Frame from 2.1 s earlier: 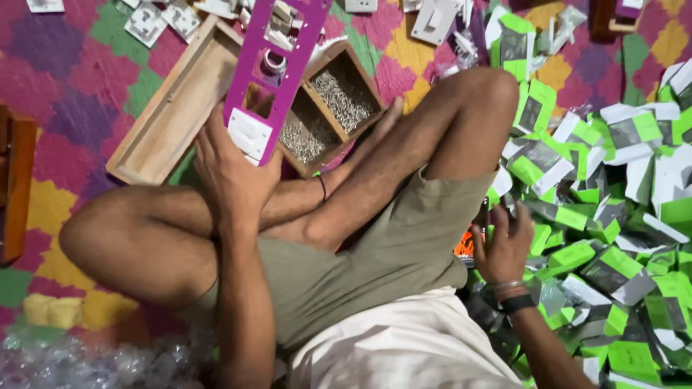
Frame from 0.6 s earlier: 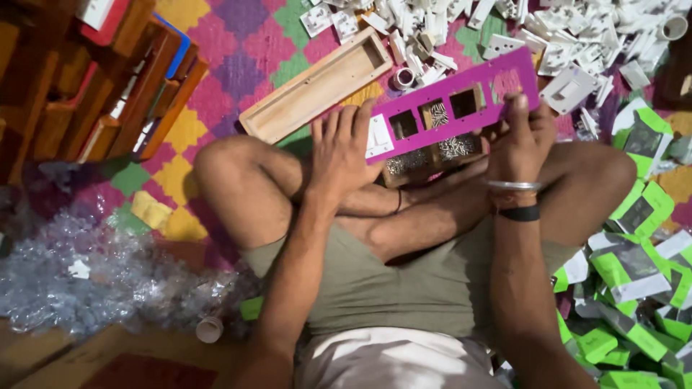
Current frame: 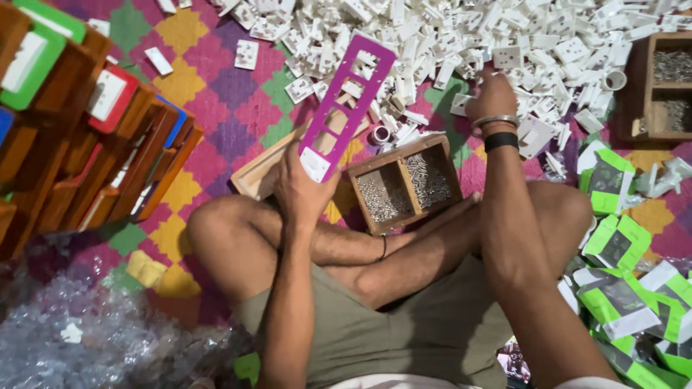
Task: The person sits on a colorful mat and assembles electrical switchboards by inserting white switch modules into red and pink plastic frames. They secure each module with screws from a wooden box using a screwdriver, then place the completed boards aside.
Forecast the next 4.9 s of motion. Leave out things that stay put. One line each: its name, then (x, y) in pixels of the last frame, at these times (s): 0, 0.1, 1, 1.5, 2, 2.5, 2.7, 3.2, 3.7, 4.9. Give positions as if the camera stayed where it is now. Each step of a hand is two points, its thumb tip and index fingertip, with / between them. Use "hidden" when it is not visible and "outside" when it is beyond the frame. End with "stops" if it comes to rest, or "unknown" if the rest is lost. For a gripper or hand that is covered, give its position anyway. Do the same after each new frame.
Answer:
pink plastic switchboard frame: (346, 108) (346, 107) (388, 149) (381, 146) (385, 150) (384, 153) (383, 151) (396, 144) (375, 160) (376, 171)
white five-pin socket module: (462, 105) (459, 102) (369, 161) (361, 162) (369, 162) (369, 163) (369, 161) (377, 153) (364, 155) (373, 165)
left hand: (338, 163)/(302, 137) (339, 163)/(302, 136) (363, 182)/(336, 144) (363, 181)/(325, 147) (362, 185)/(333, 148) (361, 186)/(338, 149) (362, 184)/(336, 150) (372, 179)/(352, 141) (363, 173)/(339, 142) (367, 178)/(346, 150)
right hand: (472, 96)/(475, 79) (466, 106)/(467, 89) (385, 168)/(390, 163) (418, 181)/(418, 177) (401, 171)/(404, 167) (386, 175)/(383, 172) (383, 172)/(387, 176) (385, 167)/(394, 169) (418, 177)/(431, 172) (410, 172)/(424, 167)

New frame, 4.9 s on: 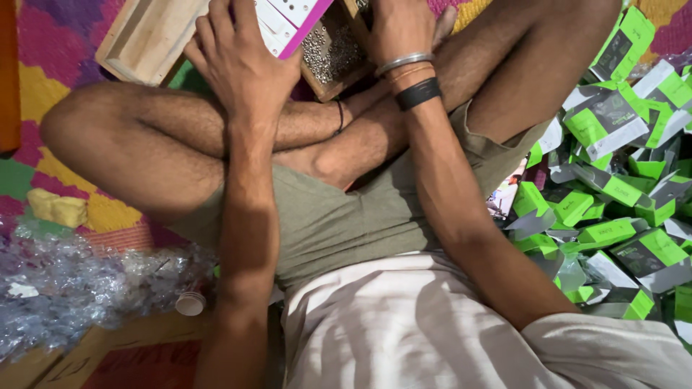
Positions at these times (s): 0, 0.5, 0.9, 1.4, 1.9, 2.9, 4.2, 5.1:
pink plastic switchboard frame: (301, 17) outside outside outside outside outside outside outside
white five-pin socket module: (292, 6) outside outside (311, 14) (319, 12) outside outside outside
left hand: (291, 32)/outside (298, 39)/outside (291, 41)/outside (297, 62)/outside (291, 62)/outside (273, 47)/outside (255, 41)/(283, 21) (228, 40)/(263, 9)
right hand: (358, 14)/(376, 3) outside (380, 17)/(380, 2) outside outside outside outside (305, 24)/outside

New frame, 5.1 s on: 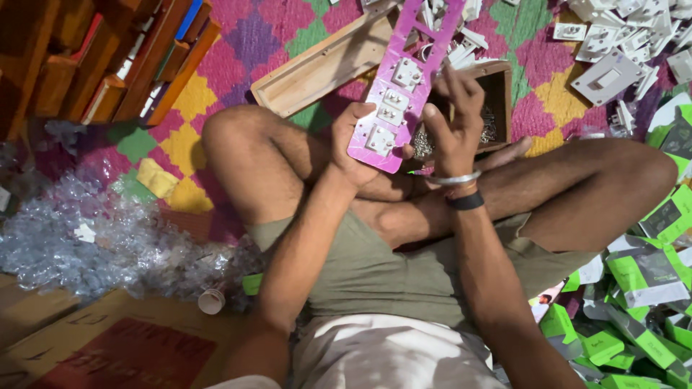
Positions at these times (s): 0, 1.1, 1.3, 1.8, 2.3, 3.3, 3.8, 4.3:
pink plastic switchboard frame: (410, 65) (408, 74) (432, 83) (449, 85) (443, 89) (454, 90) (427, 40) (406, 48)
white five-pin socket module: (408, 75) (408, 77) (428, 93) (435, 105) (433, 106) (436, 116) (393, 76) (381, 70)
left hand: (367, 106)/(399, 94) (386, 114)/(390, 68) (401, 129)/(408, 83) (413, 135)/(427, 87) (410, 136)/(429, 86) (420, 146)/(435, 98) (402, 109)/(369, 45) (382, 93)/(351, 41)
right hand: (428, 114)/(437, 94) (429, 118)/(428, 111) (468, 91)/(469, 83) (449, 100)/(449, 94) (444, 102)/(448, 96) (462, 90)/(478, 92) (472, 58)/(466, 61) outside

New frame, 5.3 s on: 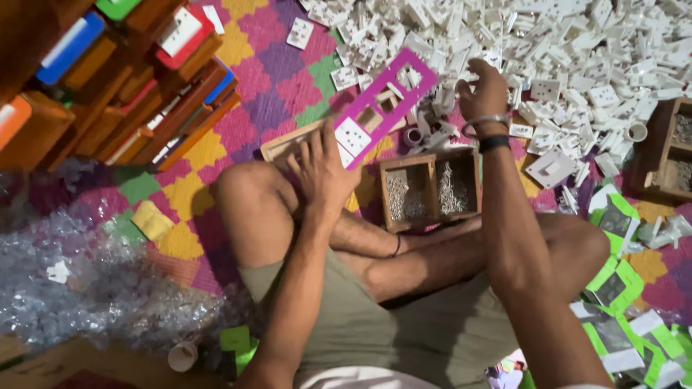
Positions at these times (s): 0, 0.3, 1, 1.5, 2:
pink plastic switchboard frame: (371, 121) (369, 125) (395, 150) (408, 176) (384, 140)
white five-pin socket module: (351, 136) (353, 136) (382, 159) (394, 180) (368, 152)
white five-pin socket module: hidden hidden (437, 142) (418, 175) (388, 136)
left hand: (357, 154)/(328, 117) (357, 154)/(329, 118) (378, 180)/(364, 134) (381, 198)/(382, 153) (369, 170)/(348, 132)
right hand: (462, 80)/(469, 62) (435, 33)/(424, 2) (448, 149)/(459, 122) (424, 172)/(428, 155) (435, 190)/(438, 188)

